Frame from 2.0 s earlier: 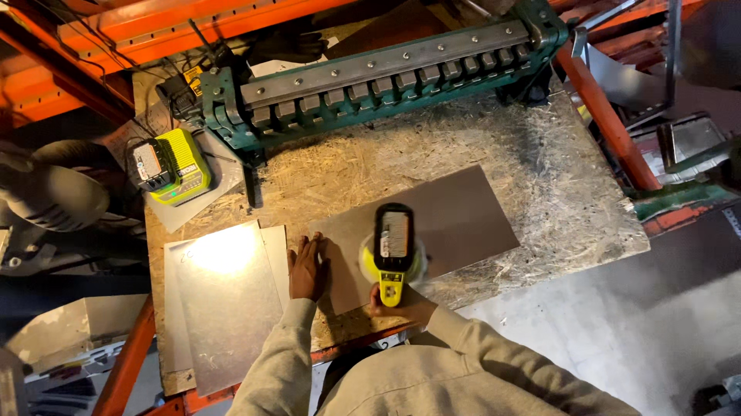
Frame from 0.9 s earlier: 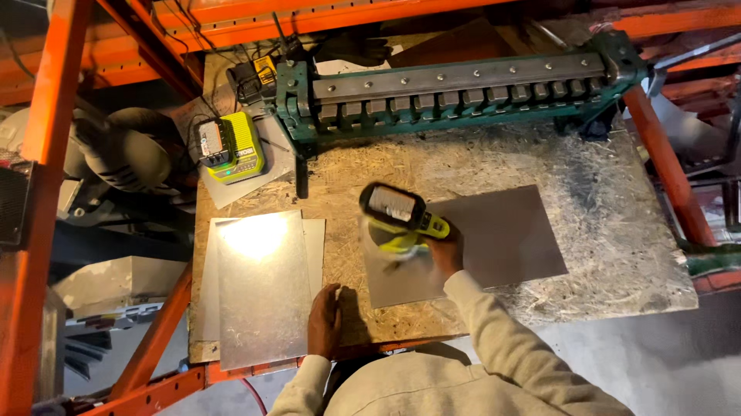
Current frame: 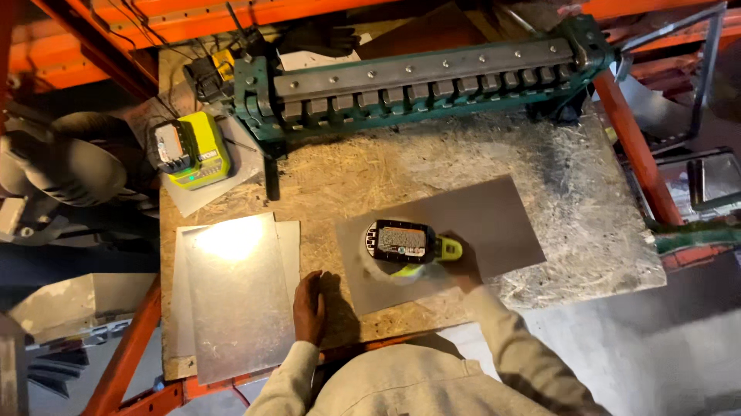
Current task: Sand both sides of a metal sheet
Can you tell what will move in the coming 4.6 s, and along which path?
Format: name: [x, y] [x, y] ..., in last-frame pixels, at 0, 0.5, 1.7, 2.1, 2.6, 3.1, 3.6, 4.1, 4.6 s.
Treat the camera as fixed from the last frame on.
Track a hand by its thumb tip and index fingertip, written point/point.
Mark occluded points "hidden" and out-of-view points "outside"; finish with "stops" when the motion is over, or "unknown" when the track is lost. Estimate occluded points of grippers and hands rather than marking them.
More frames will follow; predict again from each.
yellow-green cordless orbital sander: [405, 248] [385, 260] [400, 232] [440, 247] [447, 242] [456, 221] [493, 249] [482, 255] [473, 293]
dark gray rectangular metal sheet: [438, 243] [438, 243] [438, 243] [438, 243] [438, 243] [438, 243] [538, 274] [537, 274] [543, 270]
left hand: [319, 295]/[319, 272] [319, 291]/[317, 274] [324, 292]/[324, 279] [329, 289]/[330, 276] [348, 289]/[351, 273] [354, 306]/[357, 284] [386, 297]/[391, 282] [407, 300]/[408, 274] [398, 298]/[398, 271]
right hand: [431, 261]/[435, 242] [361, 328]/[361, 311] [426, 233]/[431, 226] [465, 239]/[473, 231] [481, 225]/[481, 220] [479, 234]/[486, 222] [517, 270]/[526, 261] [497, 289]/[505, 280] [517, 293]/[516, 289]

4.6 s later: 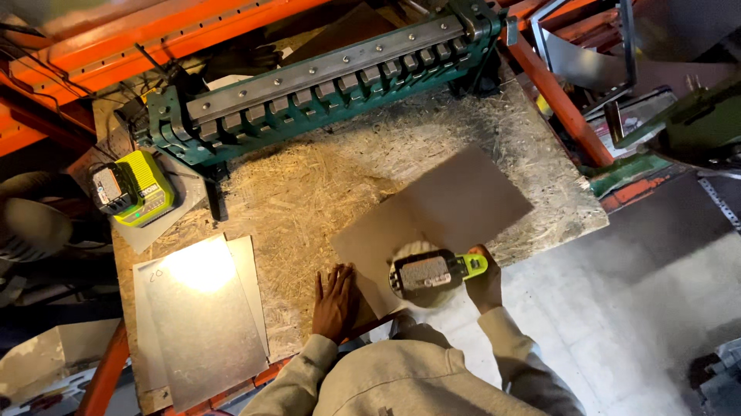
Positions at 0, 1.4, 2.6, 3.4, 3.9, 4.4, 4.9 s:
yellow-green cordless orbital sander: [431, 274] [479, 196] [451, 174] [475, 165] [475, 186] [436, 187] [426, 201]
dark gray rectangular metal sheet: [431, 231] [426, 225] [419, 227] [420, 232] [408, 235] [401, 241] [394, 237]
left hand: [357, 293]/[353, 267] [375, 293]/[354, 272] [371, 287]/[344, 247] [403, 260]/[394, 227] [379, 268]/[375, 239] [345, 274]/[349, 247] [363, 253]/[350, 230]
right hand: [471, 265]/[468, 261] [502, 204]/[517, 207] [449, 196]/[463, 197] [468, 194]/[477, 195] [469, 215]/[477, 217] [433, 219]/[441, 223] [430, 230]/[440, 224]

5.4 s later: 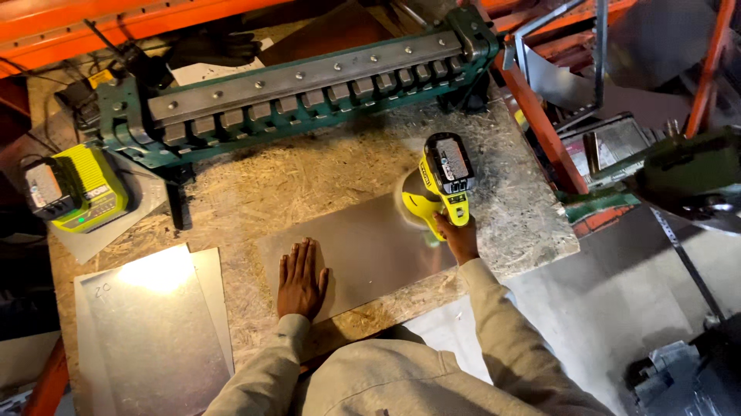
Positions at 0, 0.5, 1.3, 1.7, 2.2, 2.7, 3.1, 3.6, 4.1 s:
yellow-green cordless orbital sander: [442, 181] [439, 203] [433, 234] [383, 246] [382, 226] [423, 230] [450, 249] [412, 249] [408, 215]
dark gray rectangular metal sheet: [365, 253] [353, 259] [344, 253] [340, 252] [341, 256] [342, 258] stops
left hand: [328, 270]/[313, 242] [306, 270]/[292, 243] [298, 267]/[286, 241] [296, 267]/[283, 240] [278, 271]/[272, 245] [280, 272]/[272, 247] [283, 274]/[272, 249] stops
right hand: [434, 212]/[442, 216] [439, 234]/[449, 232] [392, 261]/[403, 262] [360, 296]/[369, 288] [389, 263]/[399, 248] [418, 268]/[425, 263] [406, 278]/[416, 276] [385, 293]/[396, 283] [410, 248]/[415, 243]

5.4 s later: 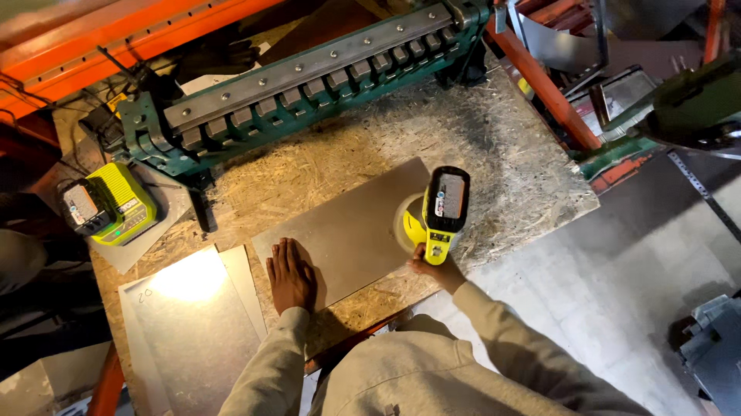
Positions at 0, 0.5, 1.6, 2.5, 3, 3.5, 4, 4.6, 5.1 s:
yellow-green cordless orbital sander: [438, 215] [405, 214] [365, 184] [398, 208] [355, 212] [367, 218] [331, 198] [347, 236] [332, 226]
left hand: [304, 265]/[290, 239] [308, 265]/[292, 242] [305, 266]/[291, 243] [303, 266]/[292, 243] [298, 270]/[292, 247] [290, 262]/[292, 240] [303, 269]/[294, 241] [293, 305]/[282, 282] [289, 314]/[274, 289]
right hand: [406, 262]/[414, 259] [353, 248]/[364, 247] [342, 242]/[349, 237] [369, 248]/[379, 240] [351, 261]/[358, 254] [361, 270]/[371, 262] [326, 248]/[335, 242] [346, 287]/[349, 278] [330, 280]/[333, 267]

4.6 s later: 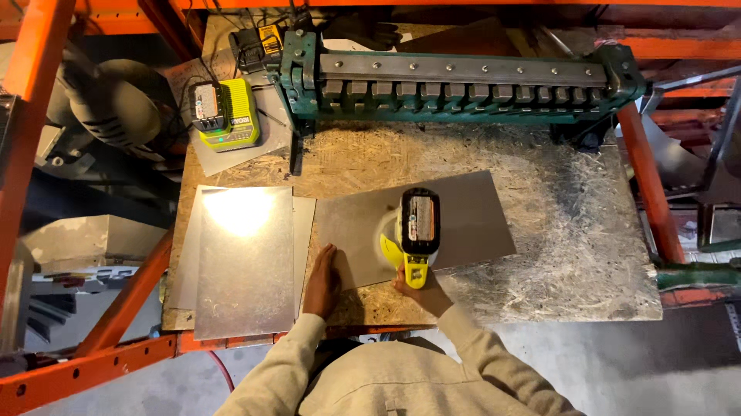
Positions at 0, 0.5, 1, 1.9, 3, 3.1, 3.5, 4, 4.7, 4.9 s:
yellow-green cordless orbital sander: [412, 235] [403, 220] [368, 187] [351, 209] [439, 208] [454, 207] [505, 203] [523, 168] [535, 201] [548, 215]
dark gray rectangular metal sheet: [412, 230] [416, 222] [416, 217] [407, 209] [424, 214] [428, 213] [436, 218] [452, 218] stops
left hand: [335, 273]/[335, 247] [329, 279]/[327, 250] [333, 288]/[341, 264] [319, 279]/[324, 261] [341, 217]/[348, 194] [353, 223]/[354, 197] [379, 251]/[370, 211] [390, 259]/[383, 217] stops
right hand: [390, 280]/[396, 273] [379, 266]/[386, 256] [346, 233]/[354, 228] [342, 258]/[348, 248] [431, 248]/[438, 246] [443, 249]/[454, 244] [489, 238]/[502, 232] [503, 202]/[512, 201] [510, 235]/[521, 233] [514, 247]/[523, 249]

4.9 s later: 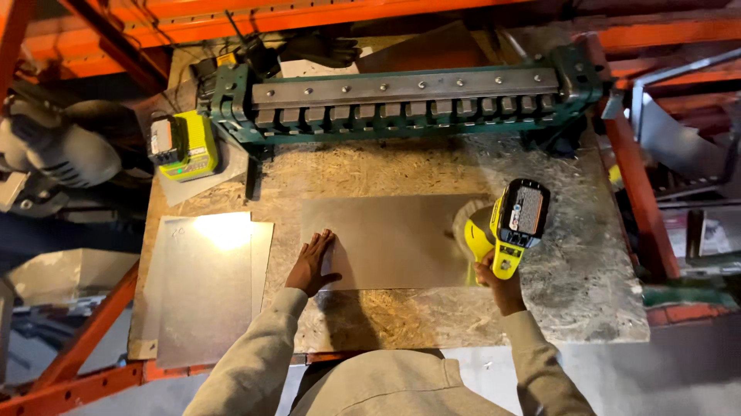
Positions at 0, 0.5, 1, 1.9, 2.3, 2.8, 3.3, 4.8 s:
yellow-green cordless orbital sander: [506, 228] [485, 251] [455, 210] [402, 244] [399, 220] [357, 202] [311, 202] [387, 243]
dark gray rectangular metal sheet: [402, 240] [393, 241] [394, 238] [386, 235] [381, 232] [378, 228] [363, 218] [371, 222]
left hand: [341, 280]/[335, 234] [340, 279]/[334, 233] [347, 279]/[336, 235] [336, 282]/[326, 236] [336, 288]/[318, 241] [327, 281]/[319, 247] [297, 273]/[289, 248] [315, 240]/[313, 211]
right hand: [473, 263]/[482, 266] [442, 279]/[453, 284] [415, 239]/[425, 240] [370, 292]/[377, 287] [364, 265]/[372, 262] [330, 251]/[339, 244] [295, 256]/[302, 247] [374, 294]/[377, 280]

